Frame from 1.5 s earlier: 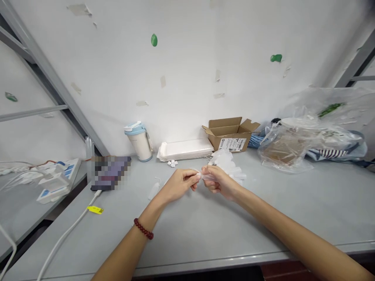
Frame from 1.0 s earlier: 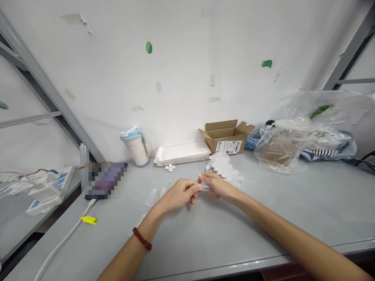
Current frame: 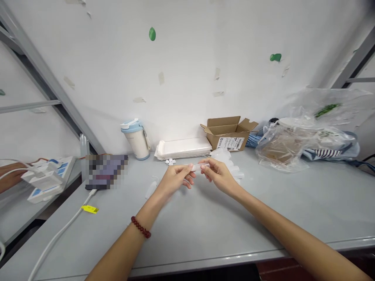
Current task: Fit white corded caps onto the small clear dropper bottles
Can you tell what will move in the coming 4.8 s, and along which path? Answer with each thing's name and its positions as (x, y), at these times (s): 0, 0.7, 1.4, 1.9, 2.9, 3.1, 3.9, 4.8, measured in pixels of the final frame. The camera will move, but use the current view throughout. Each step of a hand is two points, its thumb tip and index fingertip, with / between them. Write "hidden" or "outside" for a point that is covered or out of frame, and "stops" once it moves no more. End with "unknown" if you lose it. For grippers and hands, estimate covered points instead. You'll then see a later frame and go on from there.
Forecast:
small clear dropper bottle: (200, 167) (199, 170) (203, 167) (223, 154) hidden hidden hidden hidden
white corded cap: (194, 167) (194, 168) (195, 168) (216, 153) hidden hidden hidden hidden
small clear dropper bottle: (163, 187) (163, 187) (163, 187) hidden hidden hidden hidden (158, 194)
left hand: (196, 165)/(196, 176) (197, 165)/(196, 181) (197, 170)/(198, 178) (174, 162)/(177, 162) (168, 169)/(176, 167) (172, 169)/(176, 170) (180, 171)/(187, 163) (159, 160)/(165, 157)
right hand: (200, 166)/(198, 166) (201, 163)/(206, 173) (202, 159)/(210, 170) (220, 151)/(217, 148) (180, 202)/(176, 195) (176, 208)/(171, 198) (167, 203)/(166, 196) (162, 194)/(161, 191)

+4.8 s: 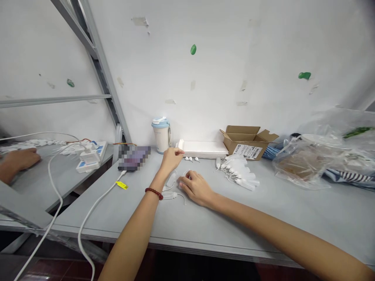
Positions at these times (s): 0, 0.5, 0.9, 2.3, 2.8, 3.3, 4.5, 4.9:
small clear dropper bottle: (180, 183) (195, 184) (200, 177) (214, 172) (214, 169) (215, 169) stops
white corded cap: (178, 152) (192, 160) (194, 161) (204, 169) (207, 168) (209, 169) stops
left hand: (181, 155)/(185, 153) (192, 162)/(193, 162) (197, 164)/(197, 161) (206, 169)/(206, 171) (209, 170)/(212, 166) (210, 172)/(215, 167) (211, 169)/(213, 166) (213, 169)/(214, 170)
right hand: (181, 184)/(179, 182) (197, 187)/(192, 183) (204, 182)/(198, 181) (214, 175)/(210, 167) (213, 172)/(210, 166) (214, 171)/(209, 162) (218, 169)/(214, 166) (219, 167)/(213, 167)

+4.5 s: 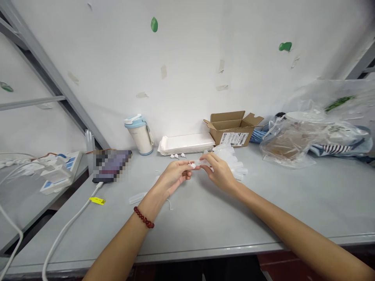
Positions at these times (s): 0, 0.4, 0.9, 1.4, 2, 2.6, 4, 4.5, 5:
small clear dropper bottle: (200, 165) (200, 164) (202, 166) (201, 164) (203, 165) (203, 164) (204, 164) (227, 138) hidden
white corded cap: (193, 165) (194, 164) (196, 166) (194, 164) (196, 164) (196, 165) (198, 165) (221, 135) hidden
left hand: (195, 167)/(197, 163) (196, 166)/(198, 167) (195, 167)/(197, 170) (198, 166)/(195, 167) (198, 163)/(196, 174) (199, 162)/(197, 171) (202, 167)/(199, 169) (174, 152)/(171, 131) (183, 158)/(187, 161)
right hand: (203, 164)/(199, 162) (203, 163)/(197, 163) (203, 165)/(197, 167) (202, 165)/(199, 163) (200, 166)/(201, 163) (199, 166)/(200, 162) (200, 160)/(204, 171) (230, 140)/(226, 132) (227, 148)/(222, 145)

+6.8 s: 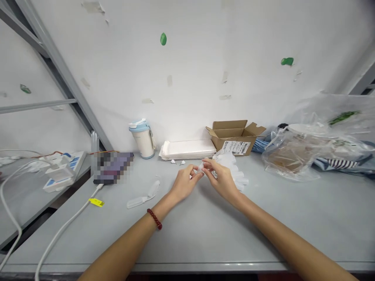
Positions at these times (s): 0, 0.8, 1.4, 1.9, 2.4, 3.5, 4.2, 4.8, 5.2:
small clear dropper bottle: (201, 167) (197, 175) (198, 177) (197, 175) (193, 178) (190, 181) (199, 172) (204, 173) (202, 174)
white corded cap: (195, 171) (184, 168) (191, 172) (192, 172) (189, 176) (186, 178) (196, 170) (199, 171) (199, 173)
left hand: (203, 172)/(201, 171) (189, 169)/(187, 157) (193, 171)/(199, 159) (196, 169)/(195, 155) (189, 169)/(183, 153) (186, 172)/(177, 159) (197, 164)/(195, 171) (202, 173)/(204, 171) (203, 173)/(201, 179)
right hand: (204, 169)/(200, 162) (195, 180)/(191, 174) (195, 181)/(192, 176) (196, 179)/(193, 174) (195, 183)/(192, 178) (191, 186)/(191, 183) (197, 175)/(197, 171) (201, 175)/(200, 170) (201, 175)/(199, 171)

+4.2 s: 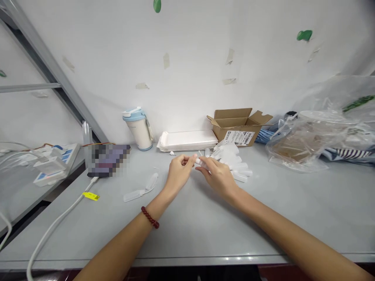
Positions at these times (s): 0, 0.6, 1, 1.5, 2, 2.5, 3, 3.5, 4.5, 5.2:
small clear dropper bottle: (201, 163) (205, 164) (203, 166) (205, 165) (207, 167) (204, 161) (204, 160) (205, 160) (228, 145) hidden
white corded cap: (197, 161) (200, 162) (200, 165) (201, 163) (201, 166) (198, 160) (197, 159) (199, 159) (220, 144) hidden
left hand: (197, 155)/(196, 162) (203, 164)/(205, 162) (204, 164)/(202, 171) (204, 164)/(202, 172) (205, 168)/(204, 169) (200, 157)/(199, 165) (201, 159)/(201, 164) (201, 156)/(199, 167) (187, 163)/(193, 163) unknown
right hand: (198, 166)/(198, 162) (202, 166)/(200, 161) (202, 167)/(200, 162) (203, 167)/(200, 159) (204, 167)/(200, 162) (207, 160)/(202, 157) (206, 161)/(202, 159) (206, 158)/(203, 158) (228, 143)/(224, 139) (222, 151)/(219, 149)

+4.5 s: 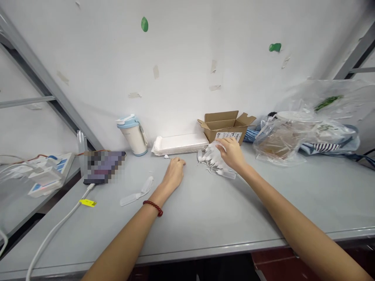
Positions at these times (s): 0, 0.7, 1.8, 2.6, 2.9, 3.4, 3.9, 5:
small clear dropper bottle: (147, 184) (147, 184) (192, 162) (190, 165) (191, 163) (192, 163) (192, 162) (198, 164)
white corded cap: hidden hidden (174, 157) (176, 162) (181, 163) stops
right hand: (218, 145)/(214, 141) (213, 152)/(210, 150) (192, 169)/(188, 155) (191, 173)/(186, 159) (192, 169)/(186, 159) (193, 167)/(190, 160) (193, 165)/(190, 159) (198, 156)/(195, 163)

